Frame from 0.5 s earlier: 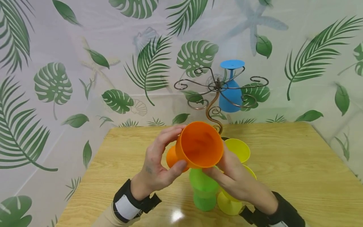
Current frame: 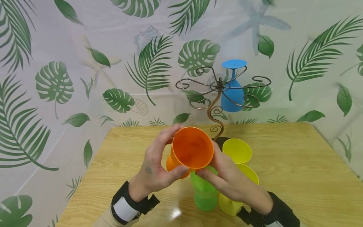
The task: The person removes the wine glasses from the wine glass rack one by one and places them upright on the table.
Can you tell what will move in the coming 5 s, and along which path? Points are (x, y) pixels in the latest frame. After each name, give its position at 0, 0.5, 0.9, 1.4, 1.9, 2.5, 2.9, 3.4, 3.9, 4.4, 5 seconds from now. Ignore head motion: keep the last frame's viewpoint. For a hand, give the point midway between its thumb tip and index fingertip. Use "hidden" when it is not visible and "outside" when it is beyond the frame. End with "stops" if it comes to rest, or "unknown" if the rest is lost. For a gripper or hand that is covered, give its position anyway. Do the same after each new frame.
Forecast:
orange plastic wine glass: (190, 152) (190, 154) (188, 157) (186, 158) (186, 164) (187, 168) stops
left hand: (190, 143) (192, 145) (191, 147) (189, 148) (190, 153) (191, 156) (192, 156) (192, 156) (191, 155) (184, 148) (194, 126)
right hand: (200, 153) (202, 152) (200, 153) (200, 154) (199, 162) (199, 166) (200, 166) (199, 167) (199, 167) (212, 156) (232, 129)

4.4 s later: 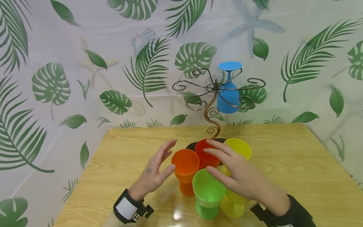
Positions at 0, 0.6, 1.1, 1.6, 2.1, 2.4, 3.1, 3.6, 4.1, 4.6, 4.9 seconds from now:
blue plastic wine glass: (229, 93) (229, 93) (229, 93) (229, 93) (228, 93) (230, 93) (231, 94) (226, 95) (226, 93) (231, 92) (238, 93)
left hand: (181, 149) (191, 128) (208, 121) (211, 119) (211, 121) (210, 122) (210, 123) (207, 124) (204, 125) (203, 128) (204, 128)
right hand: (208, 156) (228, 130) (237, 113) (237, 100) (231, 94) (231, 94) (233, 96) (228, 96) (228, 95) (232, 94) (240, 94)

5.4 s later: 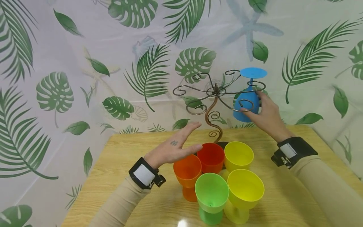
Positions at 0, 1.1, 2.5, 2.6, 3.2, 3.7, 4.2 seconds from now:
blue plastic wine glass: (248, 100) (260, 112) (245, 141) (241, 143) (236, 149) (237, 158) (246, 155)
left hand: (206, 132) (208, 134) (229, 142) (231, 144) (230, 148) (230, 152) (230, 148)
right hand: (249, 101) (260, 112) (249, 140) (246, 141) (251, 146) (245, 157) (252, 156)

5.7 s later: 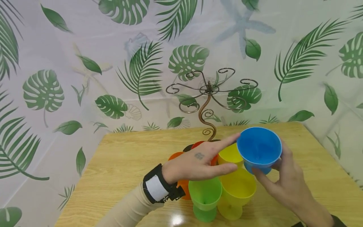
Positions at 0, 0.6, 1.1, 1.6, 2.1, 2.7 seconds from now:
blue plastic wine glass: (259, 150) (261, 160) (261, 164) (257, 167) stops
left hand: (240, 145) (244, 149) (244, 155) (243, 161) (242, 162) (241, 163)
right hand: (260, 151) (261, 158) (261, 161) (256, 165) (255, 167) (255, 168)

